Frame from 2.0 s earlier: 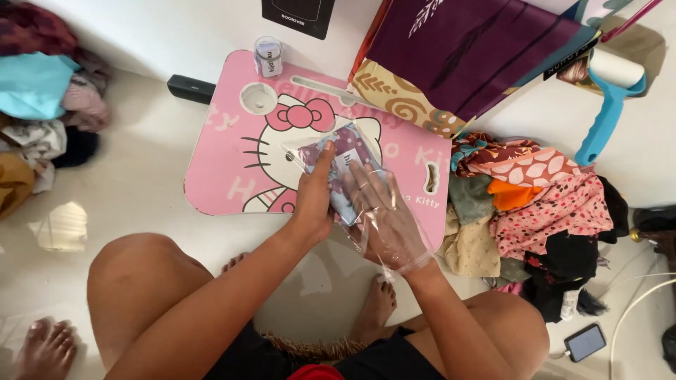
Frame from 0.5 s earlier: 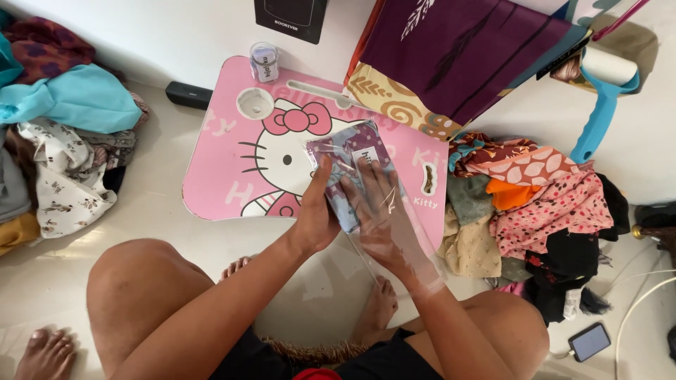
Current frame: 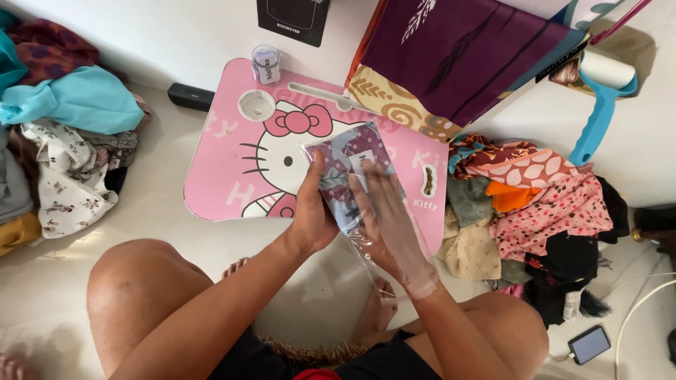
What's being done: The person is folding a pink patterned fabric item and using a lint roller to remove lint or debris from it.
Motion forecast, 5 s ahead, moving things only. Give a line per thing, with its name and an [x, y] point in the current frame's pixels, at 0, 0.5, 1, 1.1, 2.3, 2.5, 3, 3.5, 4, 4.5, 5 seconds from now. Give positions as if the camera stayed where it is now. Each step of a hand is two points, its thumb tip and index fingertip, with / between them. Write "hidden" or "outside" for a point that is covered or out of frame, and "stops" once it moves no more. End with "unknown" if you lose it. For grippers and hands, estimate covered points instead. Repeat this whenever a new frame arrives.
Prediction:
folded blue-purple hijab in clear plastic bag: [352, 172] [355, 174] [351, 173] [350, 172] [324, 134] [344, 141] [400, 157] [373, 184] stops
left hand: [310, 148]/[360, 153] [320, 152]/[359, 160] [320, 142]/[351, 149] [320, 145]/[349, 151] [302, 138]/[316, 128] [327, 152]/[342, 145] [337, 177]/[323, 186] [301, 156]/[283, 150] [326, 169]/[322, 160] [330, 169]/[329, 162] [384, 243]/[386, 241]
right hand: [359, 205]/[349, 174] [334, 215]/[351, 198] [362, 207]/[336, 184] [356, 213]/[334, 192] [346, 226]/[350, 190] [375, 176]/[356, 166] [405, 174]/[407, 171] [352, 208]/[367, 175] [343, 198]/[355, 164] [357, 187]/[372, 158] [362, 181]/[370, 154]

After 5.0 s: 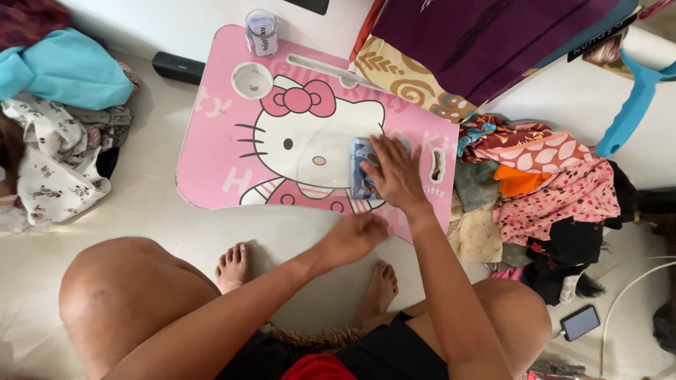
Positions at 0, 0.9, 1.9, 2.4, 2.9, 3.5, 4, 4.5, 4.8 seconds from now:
folded blue-purple hijab in clear plastic bag: [374, 167] [372, 210] [351, 166] [374, 161] [337, 163] [335, 160] stops
left hand: [385, 235]/[387, 231] [339, 205]/[334, 210] [368, 201]/[343, 158] [355, 172]/[362, 157] [310, 194]/[327, 177] [295, 187]/[297, 182] [297, 189]/[298, 191] stops
right hand: [362, 165]/[371, 137] [374, 188]/[380, 172] [348, 191]/[354, 179] [392, 168]/[403, 154] [362, 227]/[370, 187] [355, 231]/[349, 204] [357, 211]/[353, 203] stops

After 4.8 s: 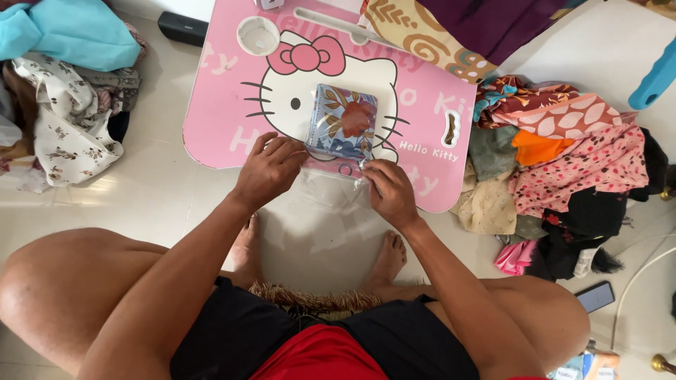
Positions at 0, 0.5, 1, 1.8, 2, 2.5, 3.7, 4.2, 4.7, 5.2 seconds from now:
folded blue-purple hijab in clear plastic bag: [343, 122] [350, 122] [367, 162] [370, 129] [369, 125] [371, 123] [368, 133] [367, 135] [368, 131] [357, 134]
left hand: [302, 154]/[303, 157] [307, 121]/[317, 116] [354, 151]/[327, 110] [351, 132]/[348, 115] [347, 129]/[346, 111] [342, 114]/[343, 103] [339, 101]/[340, 100] [338, 103]/[336, 100] [341, 91]/[337, 91] [310, 162]/[310, 158]
right hand: [369, 175]/[362, 171] [391, 139]/[391, 138] [406, 120]/[405, 120] [386, 138]/[394, 125] [385, 141]/[397, 123] [402, 130]/[408, 123] [413, 124]/[420, 123] [415, 125]/[421, 122] [423, 115]/[426, 115] [379, 179]/[383, 175]

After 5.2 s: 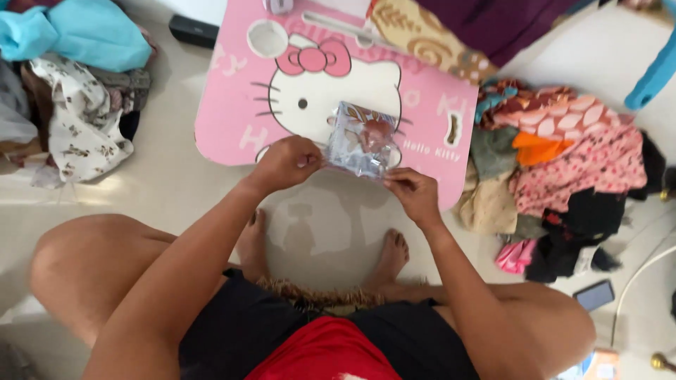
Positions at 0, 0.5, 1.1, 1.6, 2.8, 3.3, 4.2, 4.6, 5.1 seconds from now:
folded blue-purple hijab in clear plastic bag: [362, 139] [362, 148] [363, 148] [362, 150] [360, 150] [356, 159] [364, 147] [367, 146] [363, 153]
left hand: [316, 166]/[316, 162] [325, 179]/[323, 175] [323, 170]/[325, 166] [321, 168]/[321, 154] [327, 176]/[332, 160] [331, 181]/[326, 171] [343, 162]/[341, 142] [355, 136]/[337, 137] [351, 142]/[328, 134]
right hand: [383, 183]/[387, 180] [384, 189]/[386, 182] [391, 184]/[390, 181] [391, 180]/[398, 174] [362, 188]/[375, 176] [376, 194]/[375, 183] [382, 160]/[388, 146] [393, 143]/[393, 145] [385, 148]/[395, 142]

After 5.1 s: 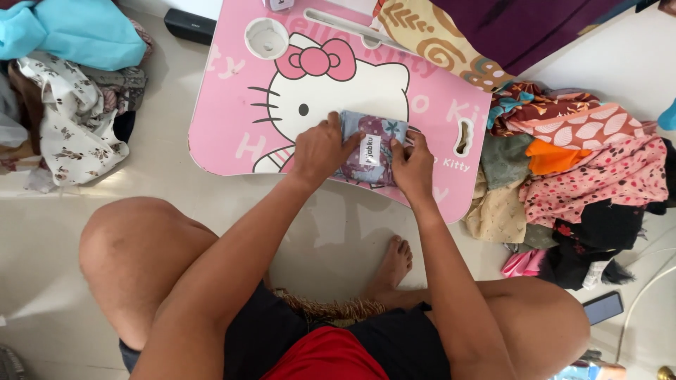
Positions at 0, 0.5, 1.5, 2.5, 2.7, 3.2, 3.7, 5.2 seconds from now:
folded blue-purple hijab in clear plastic bag: [371, 148] [372, 147] [367, 148] [367, 148] [367, 148] [367, 148] [373, 153] [423, 140]
left hand: [358, 136]/[333, 127] [371, 143]/[377, 112] [362, 148]/[369, 117] [360, 150]/[368, 120] [360, 152]/[367, 120] [367, 145]/[350, 106] [370, 143]/[339, 105] [393, 113]/[376, 131]
right hand: [394, 142]/[404, 136] [378, 133]/[384, 112] [368, 138]/[377, 116] [367, 140]/[375, 118] [367, 141]/[376, 119] [376, 137]/[402, 113] [387, 133]/[403, 119] [439, 136]/[449, 131]

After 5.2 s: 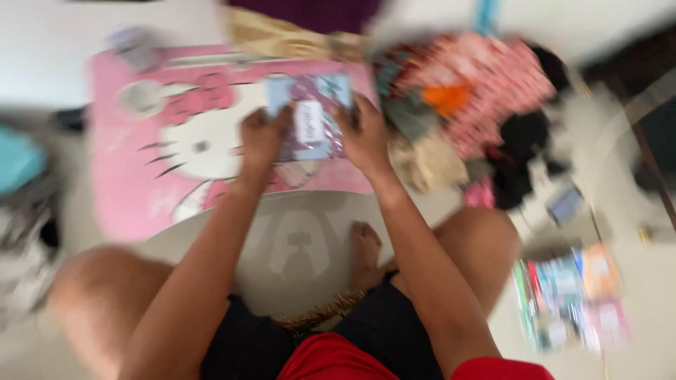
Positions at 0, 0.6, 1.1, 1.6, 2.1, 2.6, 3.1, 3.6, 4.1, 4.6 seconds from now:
folded blue-purple hijab in clear plastic bag: [308, 117] [550, 205] [562, 317] [553, 349] [575, 340] [575, 340] [575, 340] hidden hidden hidden
pink spotted fabric: [499, 90] [499, 90] [499, 90] [499, 90] [499, 90] [531, 99] [658, 74] [364, 130] [230, 118] [219, 172]
left hand: [289, 107]/[281, 128] [526, 187]/[524, 168] unknown
right hand: [333, 110]/[343, 103] [555, 232]/[581, 224] [576, 335]/[581, 330] [561, 361]/outside [454, 213]/[456, 211] [474, 147]/[472, 152] [538, 160]/[546, 165] [411, 31]/outside [315, 53]/[318, 63] [310, 72]/[313, 92]

